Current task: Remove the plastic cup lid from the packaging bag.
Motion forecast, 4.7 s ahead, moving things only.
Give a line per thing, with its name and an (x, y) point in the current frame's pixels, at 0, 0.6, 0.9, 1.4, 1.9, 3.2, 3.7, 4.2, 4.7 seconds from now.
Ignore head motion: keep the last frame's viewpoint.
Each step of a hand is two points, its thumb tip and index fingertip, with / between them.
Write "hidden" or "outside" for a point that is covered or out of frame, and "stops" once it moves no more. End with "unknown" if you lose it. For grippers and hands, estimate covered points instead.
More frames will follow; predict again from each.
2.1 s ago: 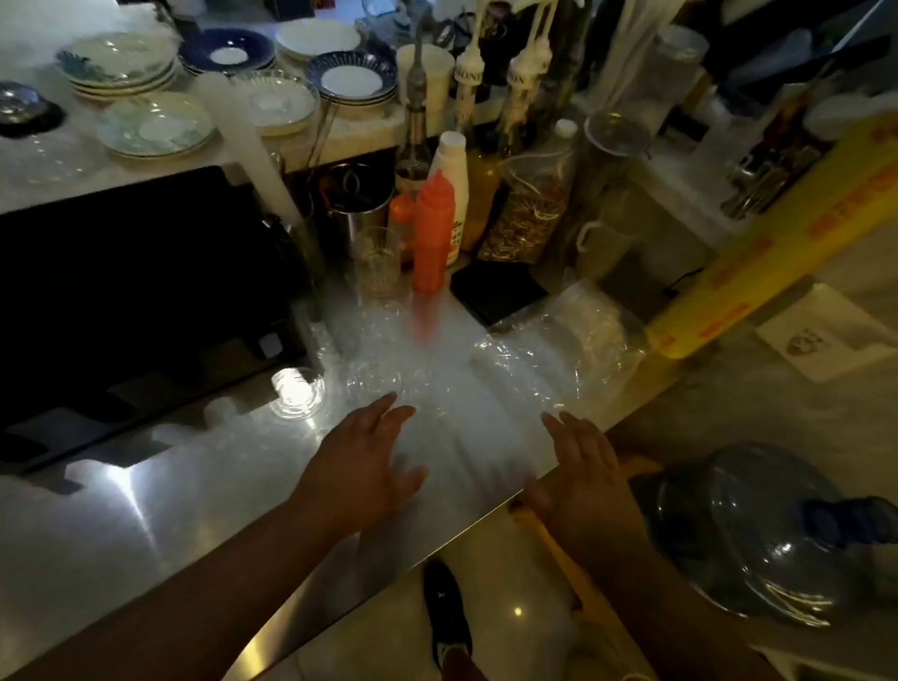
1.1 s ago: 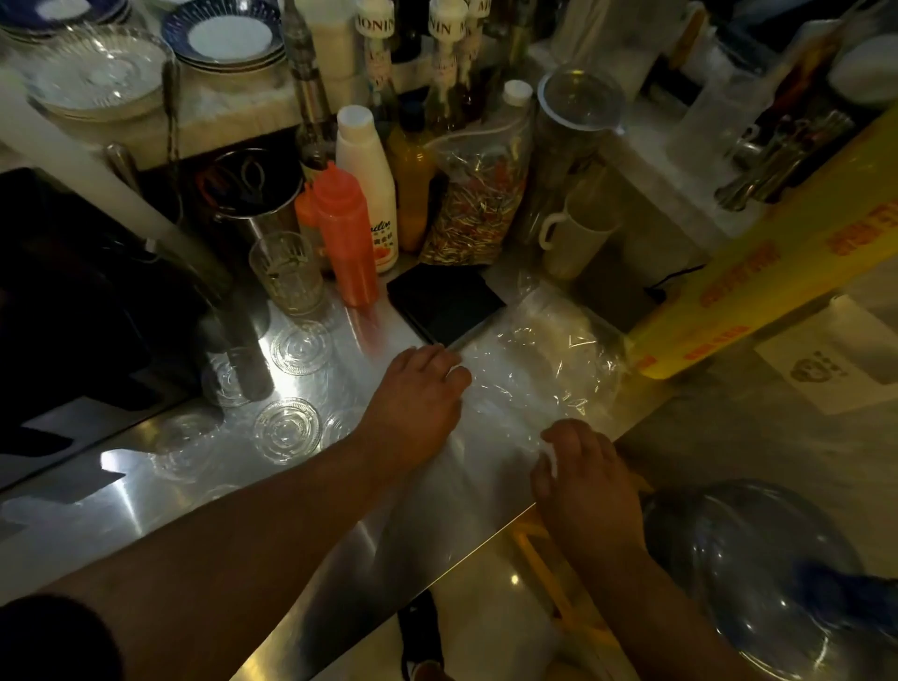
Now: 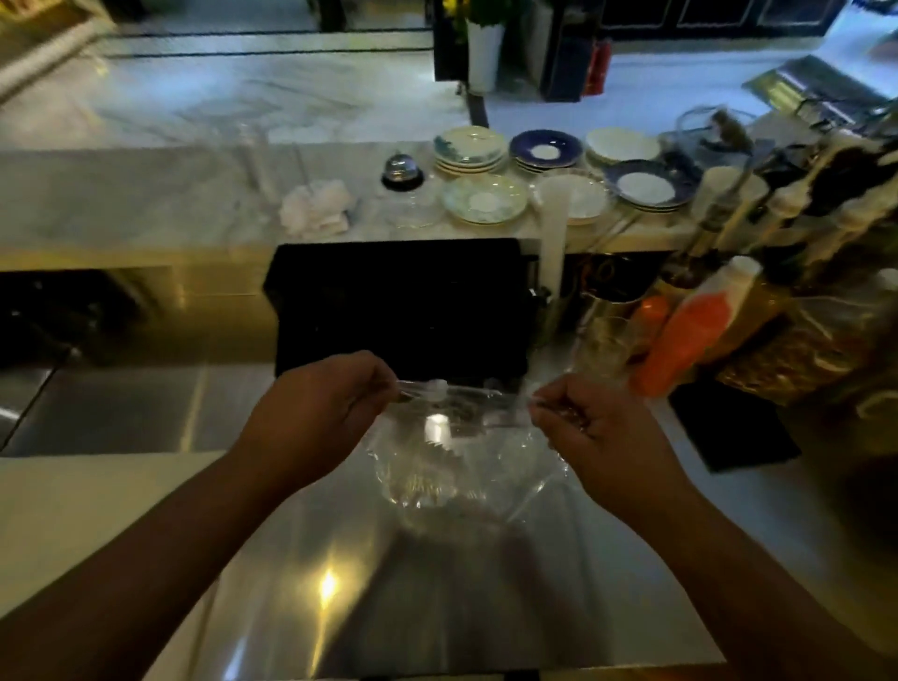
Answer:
clear plastic packaging bag: (460, 452) (361, 449) (362, 428) (360, 431) (356, 435) (361, 427) (359, 435) (369, 425) (365, 418)
stack of clear cup lids: (435, 480) (366, 475) (366, 470) (386, 469) (370, 467) (377, 467) (369, 463) (380, 463) (384, 457)
left hand: (384, 392)/(387, 387) (322, 395)/(321, 392) (316, 391)/(307, 352) (404, 410)/(391, 380) (386, 371)/(376, 366) (392, 385)/(372, 371) (382, 367)/(384, 341) (369, 382)/(341, 366) (360, 338)/(352, 325)
right hand: (531, 407)/(526, 409) (448, 438)/(453, 408) (436, 406)/(434, 419) (401, 395)/(409, 410) (429, 397)/(434, 410) (404, 382)/(413, 399) (428, 398)/(425, 408) (413, 408)/(414, 403) (437, 390)/(444, 406)

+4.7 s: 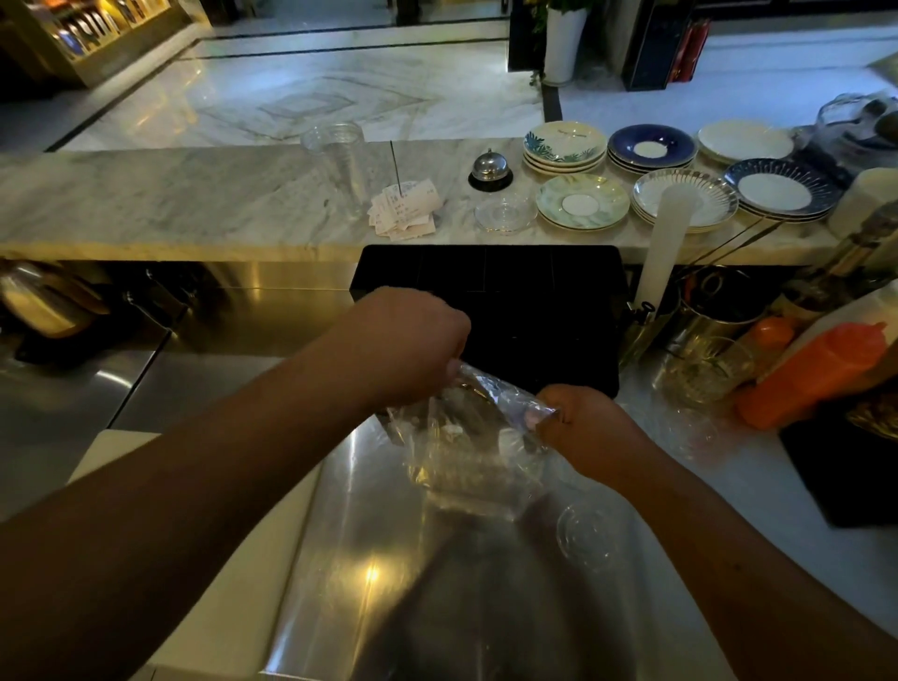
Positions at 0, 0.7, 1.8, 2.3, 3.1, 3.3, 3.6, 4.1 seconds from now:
clear plastic packaging bag: (470, 442) (476, 445) (464, 440) (458, 435) (459, 435) (447, 436) (465, 424) (460, 441)
stack of clear cup lids: (470, 475) (469, 477) (459, 498) (451, 478) (451, 476) (448, 471) (458, 471) (463, 475)
left hand: (464, 354)/(455, 338) (433, 369)/(425, 362) (442, 403)/(439, 407) (420, 370)/(416, 376) (466, 361)/(427, 344) (430, 366)/(427, 355) (454, 359)/(434, 343) (423, 376)/(420, 396)
right hand: (533, 411)/(542, 429) (526, 430)/(530, 435) (473, 466)/(479, 473) (478, 479)/(482, 456) (480, 397)/(478, 399) (522, 389)/(512, 395) (540, 389)/(519, 382) (483, 420)/(470, 417)

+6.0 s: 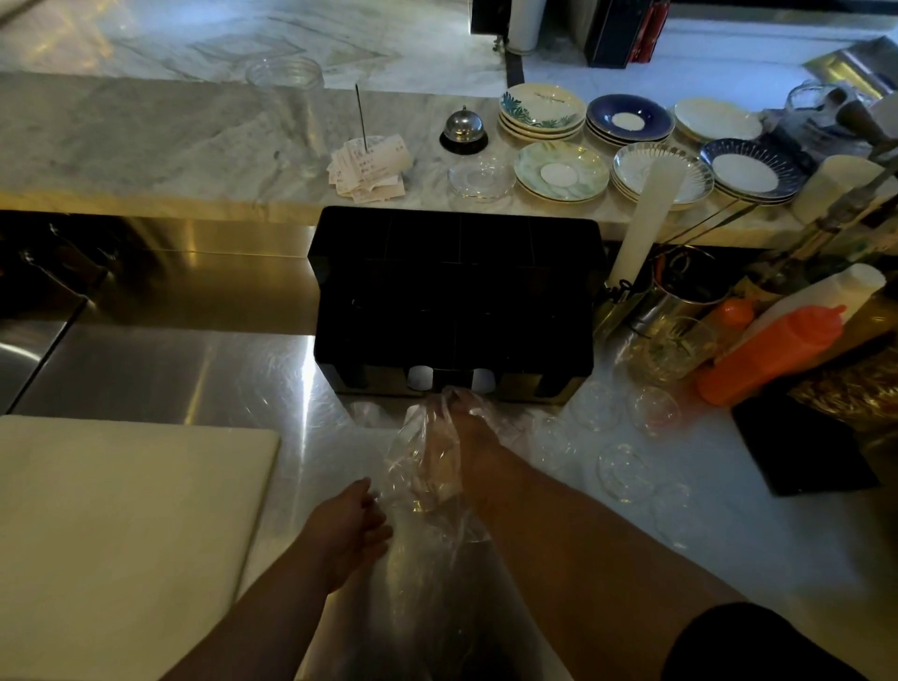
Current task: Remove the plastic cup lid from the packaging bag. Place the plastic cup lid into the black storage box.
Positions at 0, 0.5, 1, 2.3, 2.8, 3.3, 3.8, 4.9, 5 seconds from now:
clear plastic packaging bag: (435, 463) (423, 446) (387, 485) (457, 521) stops
stack of clear cup lids: hidden (387, 467) (468, 400) (502, 418) (407, 415) (400, 411) (401, 432) (265, 356) (267, 353)
smaller stack of clear cup lids: hidden hidden hidden hidden (463, 422) hidden hidden (338, 318) (332, 323)
left hand: (370, 483)/(377, 504) (363, 463)/(394, 487) (318, 492)/(317, 494) (535, 481)/(476, 367) (438, 465)/(415, 391) (421, 464)/(404, 372) (426, 477)/(394, 394) (289, 361)/(298, 336) (284, 359)/(297, 331)

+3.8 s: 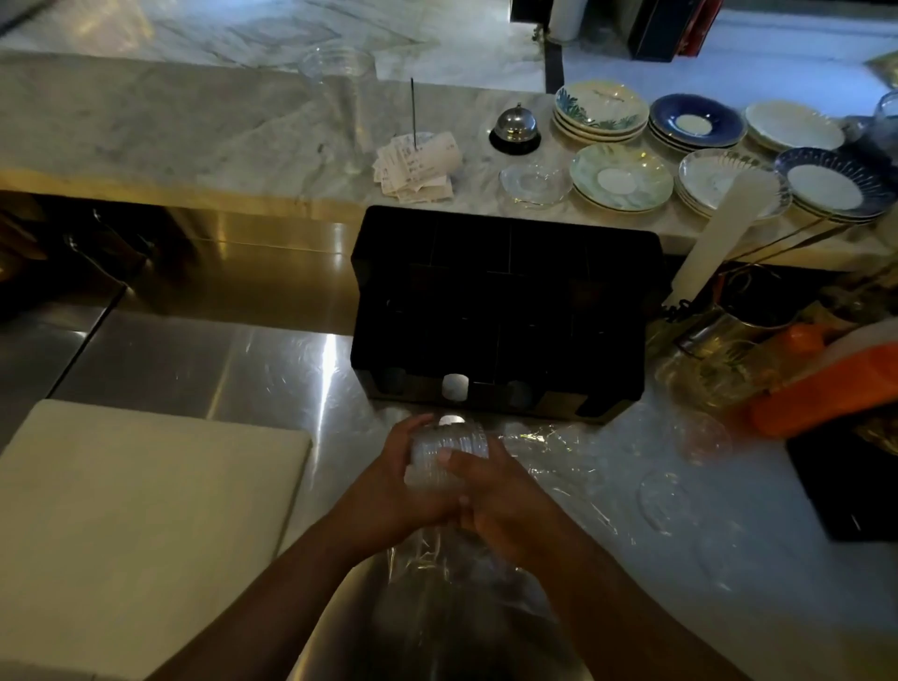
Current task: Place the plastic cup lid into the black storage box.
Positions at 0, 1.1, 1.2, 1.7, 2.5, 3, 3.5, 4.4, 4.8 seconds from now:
stack of clear cup lids: (443, 454) (308, 367) (310, 363) (311, 363) (314, 362) (343, 348) (374, 331) (378, 342) (371, 339)
smaller stack of clear cup lids: hidden (379, 325) (372, 329) (371, 336) (382, 359) hidden hidden hidden hidden
left hand: (471, 505)/(437, 412) (334, 375)/(341, 346) (329, 373)/(340, 340) (324, 366)/(342, 340) (325, 366)/(344, 334) (341, 340)/(381, 340) (360, 323)/(372, 331) (317, 450)/(271, 434) (323, 456)/(272, 413)
right hand: (434, 455)/(443, 435) (370, 362)/(385, 283) (368, 363)/(378, 285) (372, 368)/(379, 300) (373, 377)/(381, 308) (322, 385)/(346, 287) (351, 365)/(372, 283) (370, 373)/(380, 304) (361, 370)/(373, 298)

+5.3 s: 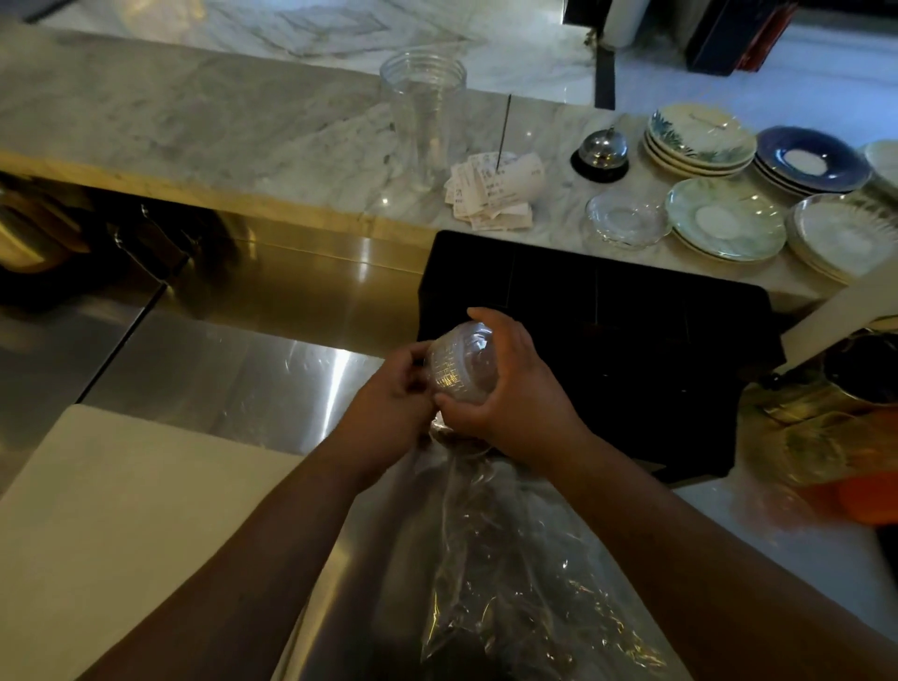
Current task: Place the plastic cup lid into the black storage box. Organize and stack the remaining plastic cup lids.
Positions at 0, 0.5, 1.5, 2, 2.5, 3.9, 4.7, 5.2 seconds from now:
stack of clear cup lids: (463, 362) (458, 359) (439, 387) (451, 381) stops
clear plastic cup lid: hidden hidden hidden hidden hidden (665, 636) (727, 627) (689, 597)
left hand: (442, 395)/(441, 348) (435, 365)/(428, 337) (435, 416)/(428, 396) (441, 415)/(430, 387) (533, 607)/(532, 517) (570, 659)/(583, 544) (735, 602)/(708, 575) (725, 567)/(702, 558)
right hand: (436, 404)/(472, 308) (428, 401)/(467, 301) (438, 418)/(454, 356) (455, 426)/(456, 386) (566, 594)/(585, 524) (656, 676)/(669, 594) (750, 624)/(782, 594) (763, 625)/(793, 573)

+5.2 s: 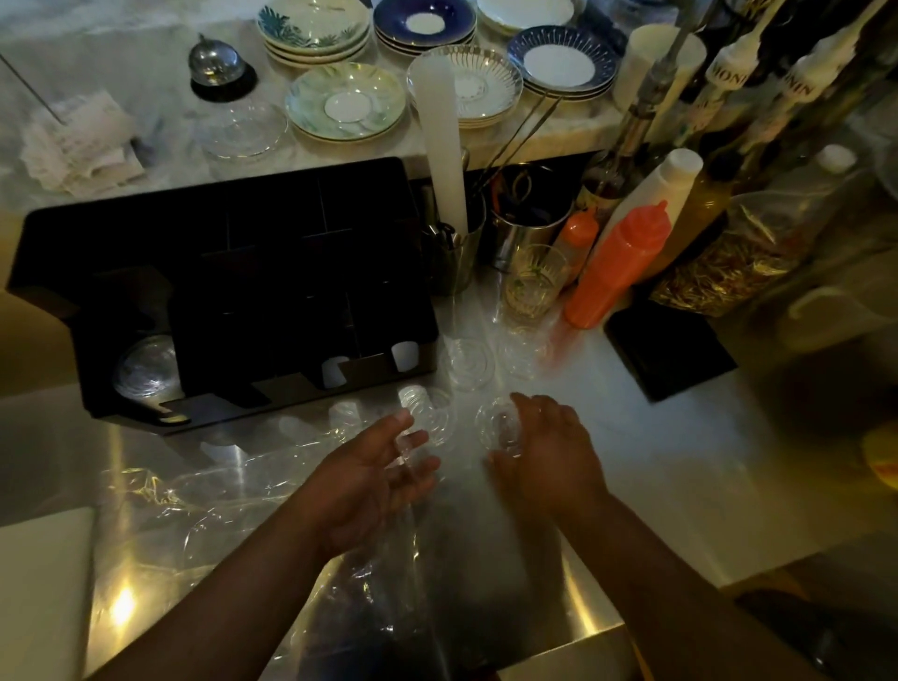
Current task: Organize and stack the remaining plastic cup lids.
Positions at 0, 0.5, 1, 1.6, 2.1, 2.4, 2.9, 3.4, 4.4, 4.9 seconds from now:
clear plastic cup lid: (400, 461) (393, 463) (393, 445) (361, 460) (359, 455) (389, 444) (395, 430) (404, 437) (443, 421) (466, 443)
clear plastic cup lid: (502, 425) (496, 422) (404, 436) (368, 461) (366, 456) (394, 444) (396, 435) (406, 441) (439, 431) (458, 449)
clear plastic cup lid: (425, 416) (425, 416) (424, 413) (423, 410) (433, 402) (402, 423) (397, 435) (406, 441) (437, 433) (455, 450)
clear plastic cup lid: (466, 364) (466, 364) (466, 364) (466, 364) (466, 364) (466, 364) (468, 362) (426, 397) (438, 429) (458, 447)
clear plastic cup lid: (525, 354) (525, 354) (525, 354) (525, 354) (525, 354) (525, 354) (525, 354) (525, 354) (529, 349) (479, 438)
left hand: (407, 421)/(420, 421) (391, 408)/(413, 411) (373, 395)/(415, 418) (354, 398)/(381, 404) (351, 391)/(381, 398) (382, 383)/(417, 396) (388, 377)/(416, 384) (396, 374)/(430, 388) (438, 363)/(460, 378) (481, 394)/(496, 405)
right hand: (491, 449)/(511, 396) (491, 443)/(500, 416) (407, 422)/(408, 451) (421, 440)/(421, 382) (436, 393)/(431, 395) (396, 431)/(412, 432) (451, 389)/(461, 332) (449, 396)/(444, 397) (511, 348)/(513, 349) (477, 429)/(500, 432)

